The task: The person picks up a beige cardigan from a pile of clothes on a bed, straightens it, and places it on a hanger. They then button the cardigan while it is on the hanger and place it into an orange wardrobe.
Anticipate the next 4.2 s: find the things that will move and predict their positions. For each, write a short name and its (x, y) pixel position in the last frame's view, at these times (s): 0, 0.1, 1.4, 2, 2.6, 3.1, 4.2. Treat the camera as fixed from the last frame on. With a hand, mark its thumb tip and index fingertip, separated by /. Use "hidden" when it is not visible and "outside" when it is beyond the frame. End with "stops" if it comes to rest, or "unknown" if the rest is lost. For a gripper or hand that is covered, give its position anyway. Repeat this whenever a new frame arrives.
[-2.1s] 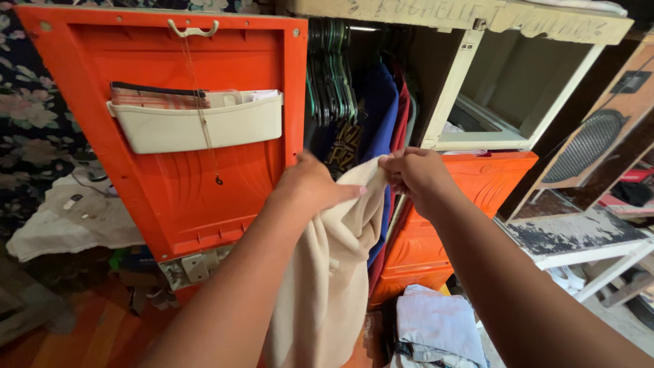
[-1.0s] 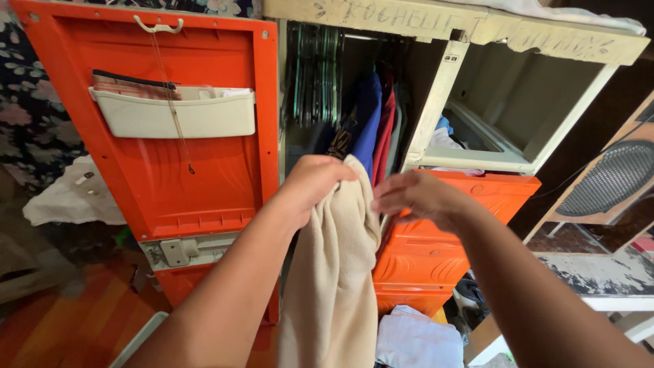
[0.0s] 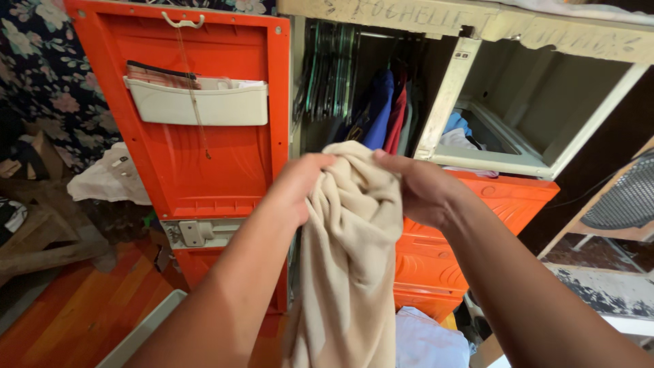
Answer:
beige cardigan: (347, 250) (348, 252) (334, 245) (304, 234) (292, 217) (302, 216) (305, 232)
left hand: (336, 156)/(351, 165) (332, 147)/(352, 156) (335, 171)/(349, 171) (342, 150)/(329, 178) (307, 148)/(314, 151) (300, 131)/(322, 135) (316, 139)/(331, 154)
right hand: (376, 154)/(356, 166) (363, 182)/(362, 182) (354, 162)/(362, 175) (364, 145)/(352, 142) (348, 132)/(333, 127) (356, 144)/(344, 141) (337, 185)/(341, 183)

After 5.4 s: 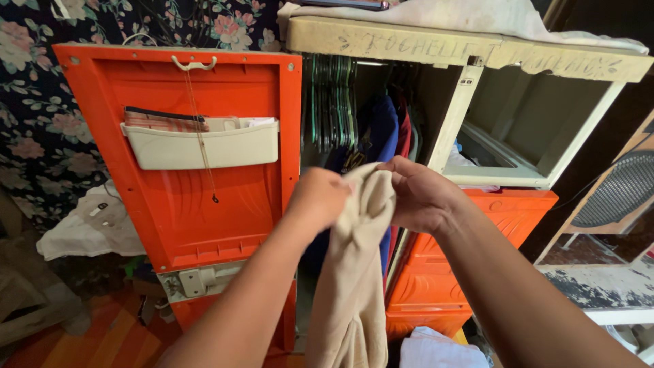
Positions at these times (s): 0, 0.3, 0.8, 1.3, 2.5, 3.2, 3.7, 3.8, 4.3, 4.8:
beige cardigan: (350, 266) (351, 263) (336, 262) (340, 261) (334, 264) (340, 264) (347, 260) (350, 260) (376, 261) (374, 263)
left hand: (355, 186)/(349, 188) (336, 171)/(344, 173) (324, 186)/(330, 181) (352, 197)/(335, 189) (327, 177)/(335, 181) (360, 194)/(352, 183) (356, 151)/(360, 156) (363, 152)/(365, 158) (396, 182)/(354, 204) (360, 167)/(367, 168)
right hand: (380, 169)/(363, 177) (374, 180)/(371, 168) (377, 177)/(376, 180) (383, 167)/(373, 168) (370, 201)/(367, 198) (395, 159)/(394, 161) (386, 175)/(381, 164) (391, 180)/(387, 168) (414, 162)/(414, 164) (418, 176)/(420, 180)

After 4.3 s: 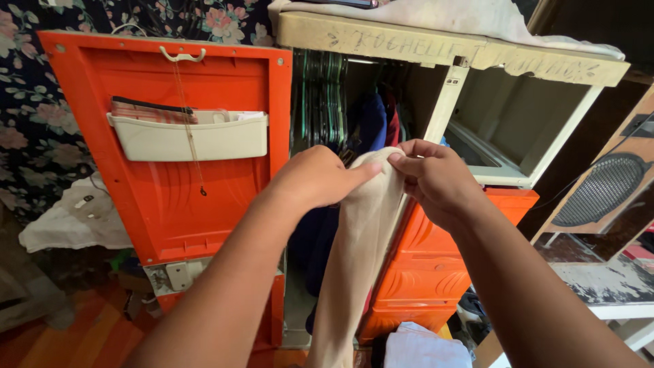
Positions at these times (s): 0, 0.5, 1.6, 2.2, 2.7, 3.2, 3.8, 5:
beige cardigan: (355, 250) (353, 253) (323, 250) (319, 232) (325, 238) (328, 231) (341, 232) (326, 222)
left hand: (374, 174)/(335, 195) (342, 159)/(349, 161) (321, 160)/(332, 165) (310, 147)/(310, 150) (349, 150)/(345, 148) (317, 121)/(328, 139) (346, 146)/(354, 159) (332, 133)/(324, 132)
right hand: (392, 154)/(393, 156) (396, 168)/(398, 172) (349, 191)/(352, 183) (369, 143)/(366, 143) (357, 137)/(349, 144) (374, 138)/(380, 145) (369, 182)/(356, 167) (362, 177)/(351, 166)

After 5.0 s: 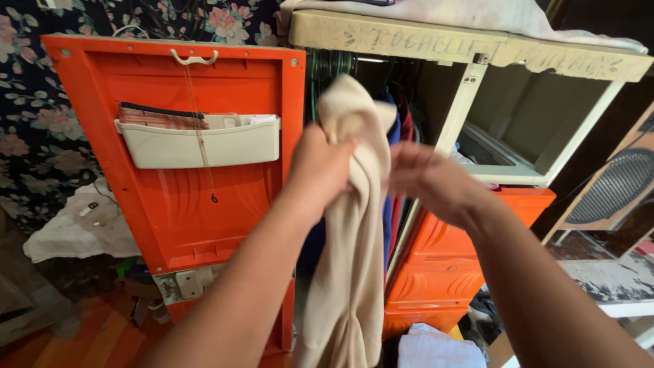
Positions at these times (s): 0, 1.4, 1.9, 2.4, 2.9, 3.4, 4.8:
beige cardigan: (350, 230) (341, 226) (349, 273) (352, 265) (336, 231) (334, 261) (341, 255)
left hand: (358, 137)/(348, 135) (325, 105)/(336, 104) (383, 217)/(368, 194) (388, 189)/(383, 172) (369, 107)/(371, 106) (246, 138)/(235, 140) (216, 154)/(220, 133)
right hand: (387, 183)/(376, 170) (390, 228)/(392, 231) (368, 186)/(357, 185) (386, 175)/(377, 149) (365, 261)/(365, 266) (431, 170)/(428, 172) (461, 178)/(440, 143)

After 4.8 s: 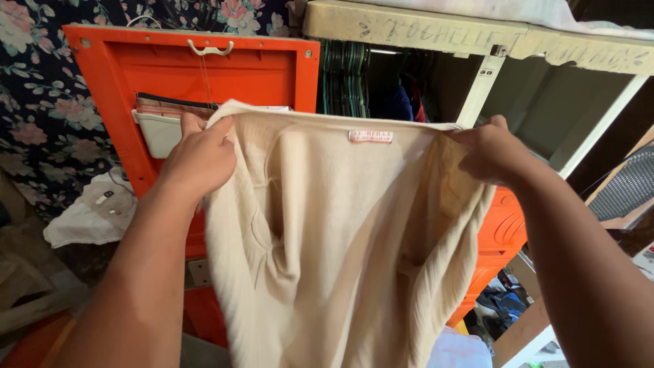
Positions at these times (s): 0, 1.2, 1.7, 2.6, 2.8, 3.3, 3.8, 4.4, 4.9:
beige cardigan: (347, 240) (285, 252) (279, 222) (330, 191) (332, 192) (318, 196) (313, 190) (318, 200) (308, 217)
grey plastic hanger: hidden hidden hidden hidden hidden (357, 100) (374, 97) (389, 99) (405, 131)
left hand: (226, 140)/(230, 120) (319, 174)/(270, 116) (288, 132)/(288, 113) (308, 113)/(310, 109) (310, 114)/(312, 109) (294, 119)/(296, 113) (288, 111)/(288, 104) (294, 121)/(295, 114) (290, 120)/(289, 117)
right hand: (467, 166)/(447, 131) (342, 135)/(341, 136) (313, 111)/(302, 115) (369, 108)/(366, 112) (355, 116)/(354, 122) (354, 112)/(355, 117) (364, 94)/(367, 100) (382, 94)/(383, 102) (412, 124)/(417, 131)

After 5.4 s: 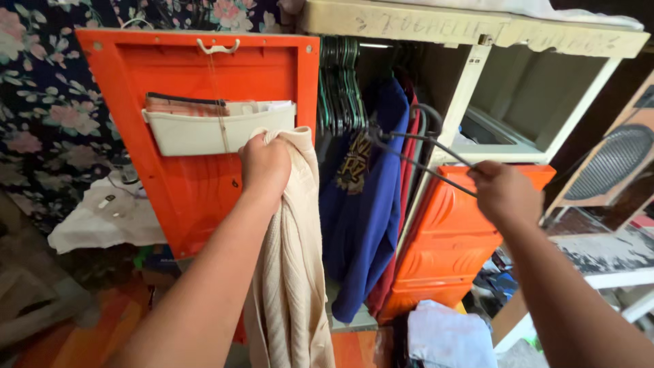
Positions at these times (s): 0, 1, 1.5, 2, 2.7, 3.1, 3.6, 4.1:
beige cardigan: (289, 256) (253, 274) (260, 278) (261, 282) (240, 284) (242, 255) (238, 246) (231, 239)
grey plastic hanger: (434, 158) (421, 177) (408, 193) (371, 192) (299, 223) (329, 183) (317, 137) (325, 127)
left hand: (275, 144)/(274, 133) (240, 168)/(260, 157) (245, 161)/(267, 154) (254, 163)/(271, 152) (271, 162)/(278, 167) (280, 145)/(280, 115) (258, 115)/(258, 104) (252, 100)/(258, 79)
right hand: (473, 172)/(475, 170) (464, 161)/(482, 184) (451, 175)/(476, 193) (408, 168)/(433, 184) (321, 217)/(334, 242) (354, 178)/(358, 204) (363, 152)/(367, 151) (282, 232)/(283, 237)

